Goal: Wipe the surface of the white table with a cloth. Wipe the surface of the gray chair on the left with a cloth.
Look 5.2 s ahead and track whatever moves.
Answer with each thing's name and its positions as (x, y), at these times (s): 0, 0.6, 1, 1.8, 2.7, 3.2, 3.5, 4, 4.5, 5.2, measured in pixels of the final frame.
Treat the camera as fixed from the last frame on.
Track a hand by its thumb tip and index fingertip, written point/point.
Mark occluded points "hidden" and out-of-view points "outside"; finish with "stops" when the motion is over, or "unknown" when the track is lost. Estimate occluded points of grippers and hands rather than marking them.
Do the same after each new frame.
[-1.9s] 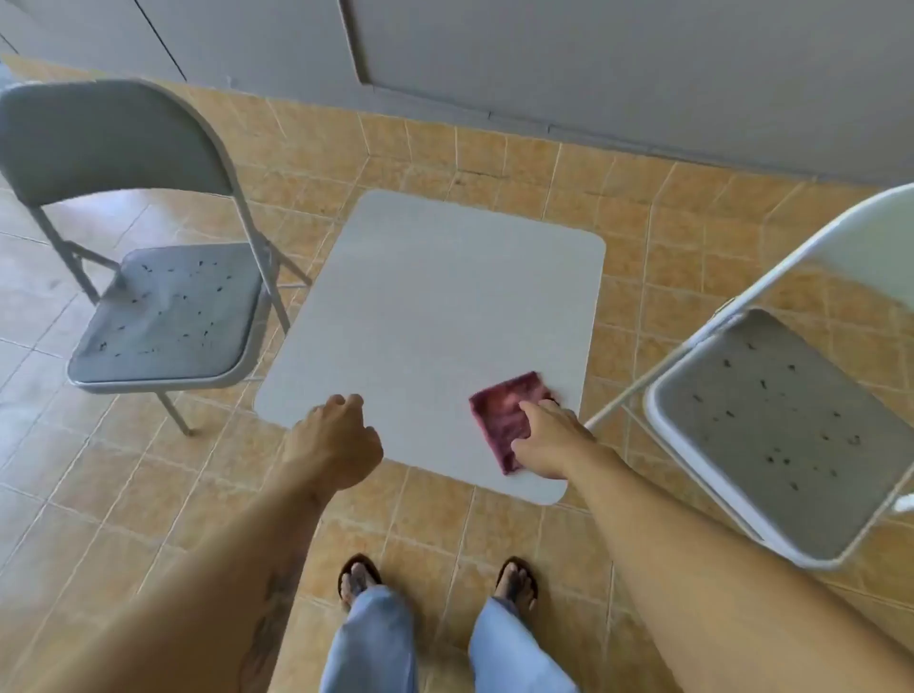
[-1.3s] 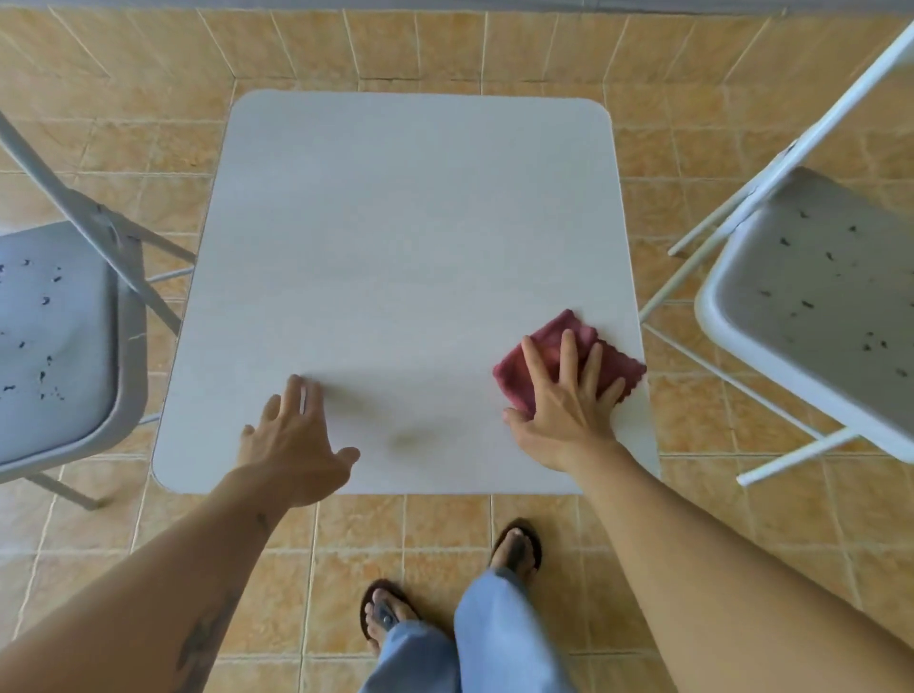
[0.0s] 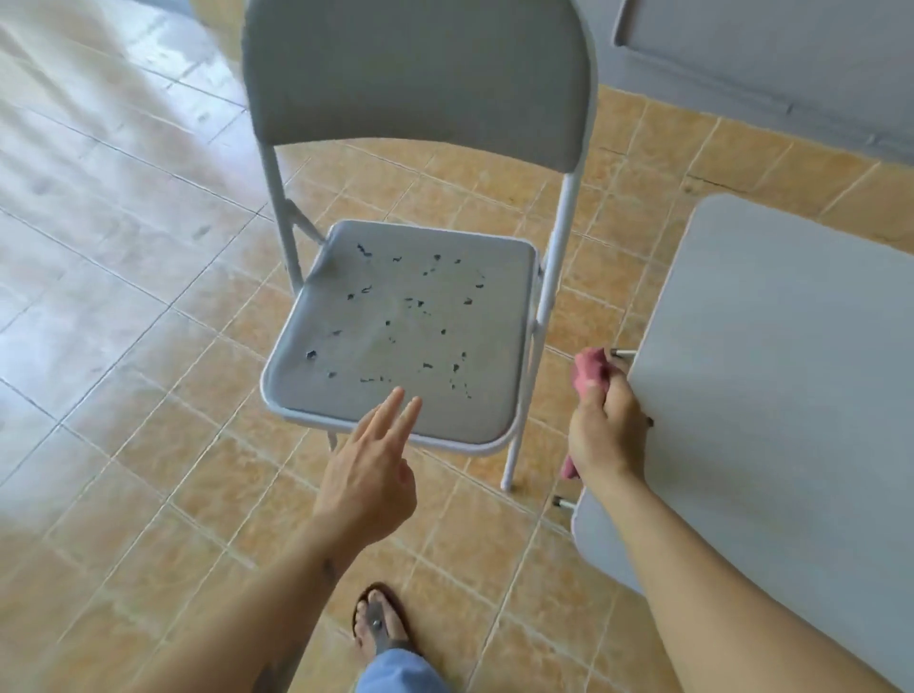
dark red cloth: (590, 386) (409, 365) (501, 361) (411, 322) (395, 310) (497, 259) (360, 281) (354, 254) (469, 245) (438, 332)
left hand: (396, 462)/(414, 392) (304, 409)/(274, 359) (304, 401)/(269, 349) (300, 401)/(263, 349) (332, 338)/(310, 310) (334, 338)/(313, 310) (333, 340)/(313, 311) (334, 343)/(312, 314) (334, 339)/(312, 311) (314, 350)/(314, 323)
right hand: (596, 354)/(576, 360) (364, 403)/(372, 353) (488, 390)/(501, 356) (390, 355)/(394, 330) (372, 337)/(370, 308) (495, 280)/(497, 257) (343, 304)/(329, 279) (334, 275)/(328, 253) (468, 277)/(464, 244) (436, 370)/(426, 339)

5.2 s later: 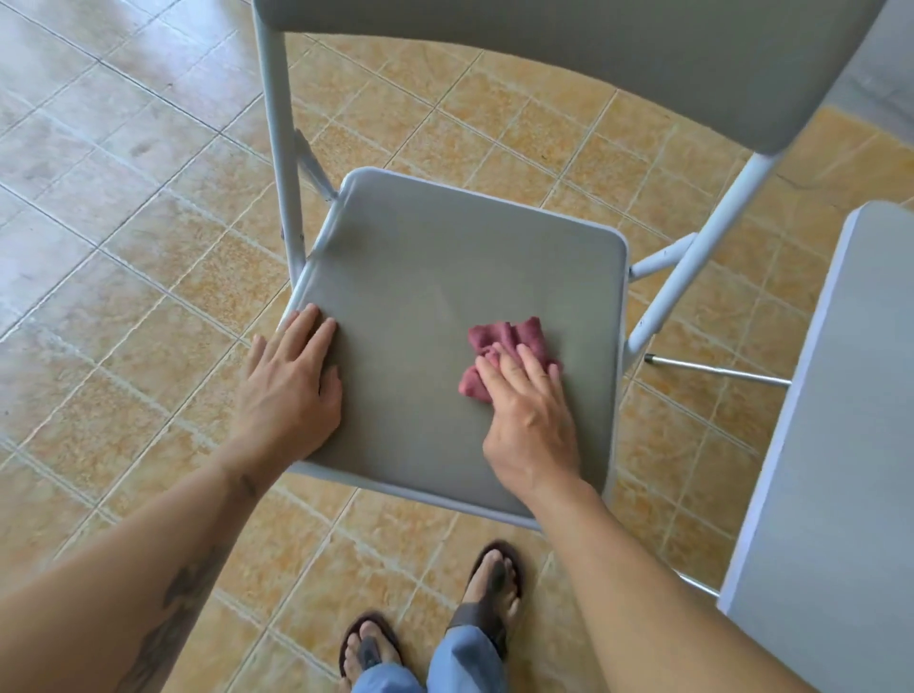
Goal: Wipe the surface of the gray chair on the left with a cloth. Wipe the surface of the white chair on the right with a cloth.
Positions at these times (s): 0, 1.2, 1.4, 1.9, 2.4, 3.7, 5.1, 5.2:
dark red cloth: (508, 356) hidden hidden hidden hidden outside outside outside

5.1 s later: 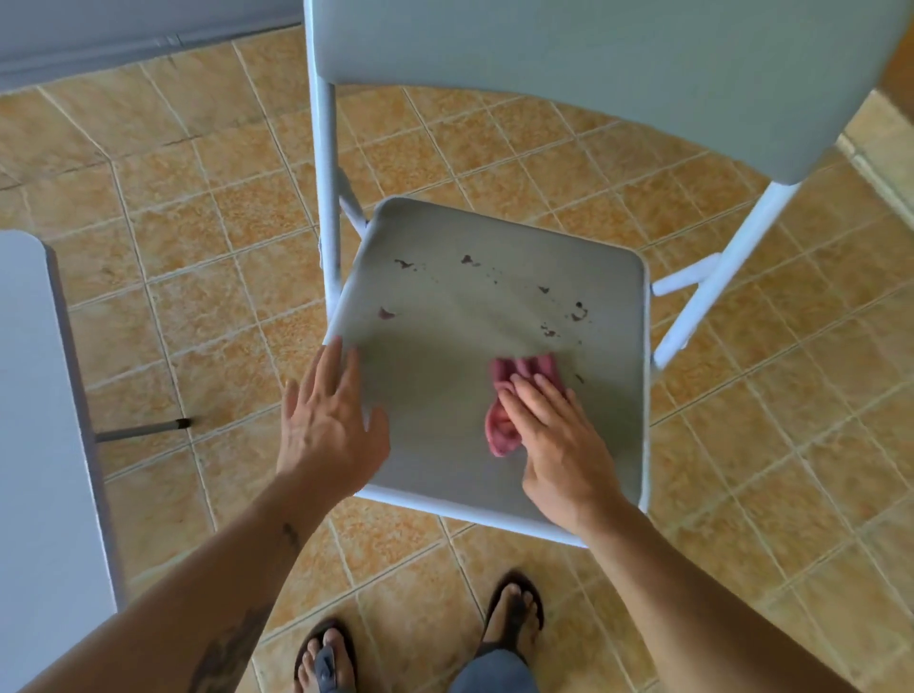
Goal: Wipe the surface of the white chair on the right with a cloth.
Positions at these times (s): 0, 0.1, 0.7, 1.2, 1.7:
dark red cloth: (517, 397) (598, 382) (511, 346) (461, 332) (554, 298)
right hand: (539, 459)/(508, 386) (608, 442)/(591, 370) (502, 389)/(479, 336) (432, 359)/(422, 308) (535, 321)/(537, 284)

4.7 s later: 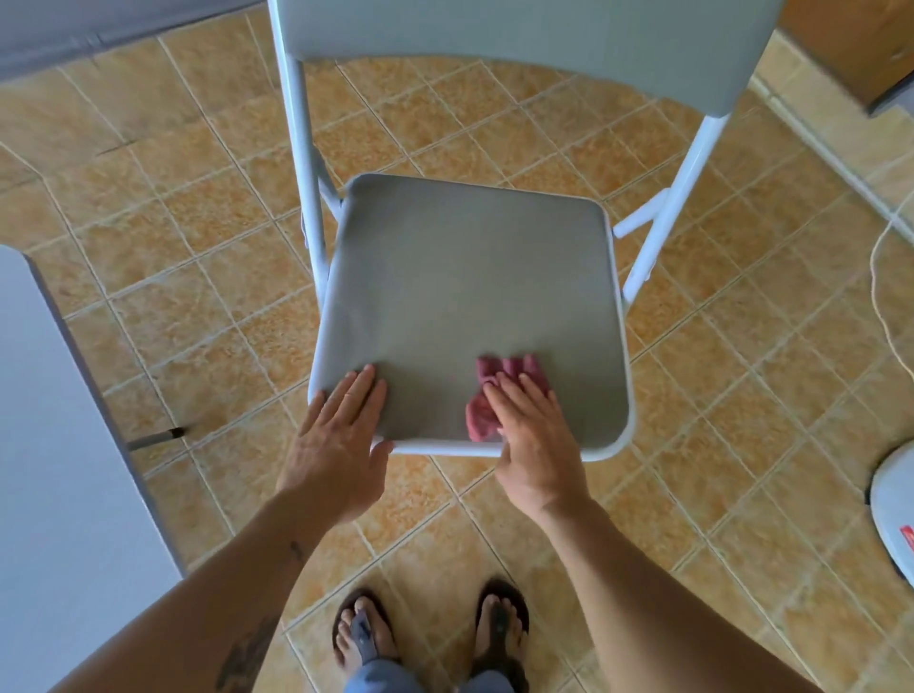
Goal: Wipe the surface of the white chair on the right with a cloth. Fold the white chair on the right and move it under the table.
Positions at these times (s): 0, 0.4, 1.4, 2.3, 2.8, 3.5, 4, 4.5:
dark red cloth: (504, 393) (543, 396) outside stops
white folding chair: (474, 293) (474, 293) (474, 293) (474, 293) (474, 293) (474, 293) (486, 196) (493, 215)
left hand: (391, 439)/(378, 379) (385, 447)/(380, 393) outside outside unknown
right hand: (510, 444)/(492, 380) (550, 427)/(525, 399) outside outside unknown

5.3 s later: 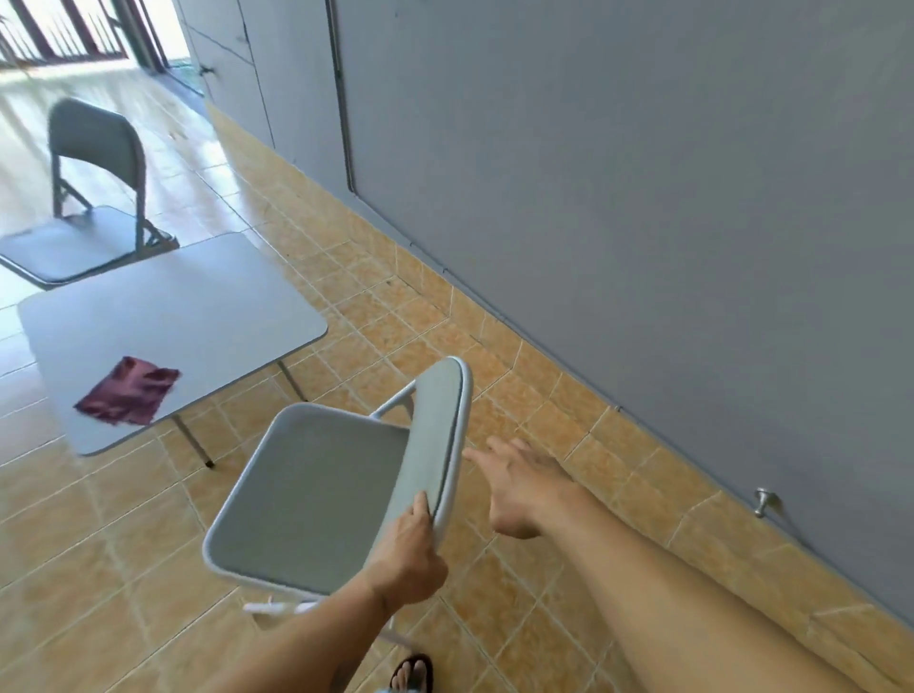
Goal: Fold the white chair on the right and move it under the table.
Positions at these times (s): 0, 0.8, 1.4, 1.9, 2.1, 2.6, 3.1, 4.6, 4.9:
white folding chair: (350, 500) (363, 450) (308, 420) (292, 410) (289, 404) (297, 400) stops
left hand: (427, 554)/(420, 492) (368, 527)/(383, 480) (244, 488)/(262, 453) (208, 456)/(229, 426) (208, 442)/(228, 411) (73, 353)/(85, 340) outside outside outside
right hand: (501, 497)/(470, 457) (478, 407)/(451, 405) (375, 385)/(363, 390) (341, 364)/(330, 369) (336, 356)/(325, 359) (165, 312)/(142, 302) outside outside outside

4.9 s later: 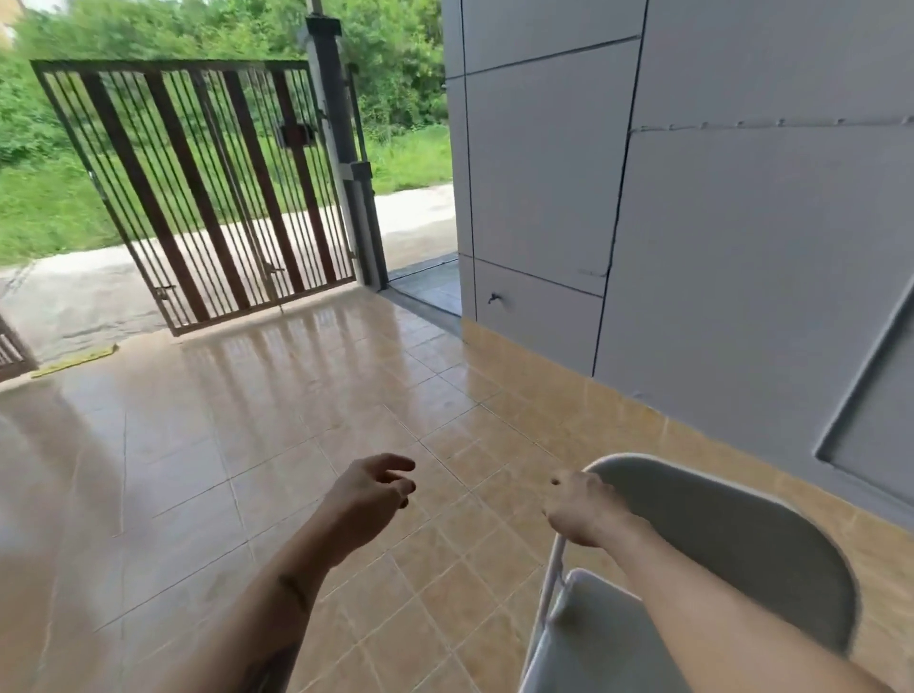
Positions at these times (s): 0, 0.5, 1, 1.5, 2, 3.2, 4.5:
gray folding chair: (678, 629) (656, 620) (658, 653) (649, 683) (651, 692) (750, 663) outside
left hand: (407, 485)/(419, 470) (460, 386)/(475, 383) (588, 377)/(608, 385) (655, 422)/(699, 443) (696, 455)/(715, 486) (680, 447)/(693, 462) (787, 536)/(823, 571)
right hand: (555, 506)/(552, 494) (583, 440)/(606, 434) (663, 462)/(704, 485) (659, 467)/(685, 490) (632, 442)/(645, 486) (616, 497)/(660, 511) (724, 649)/(757, 663)

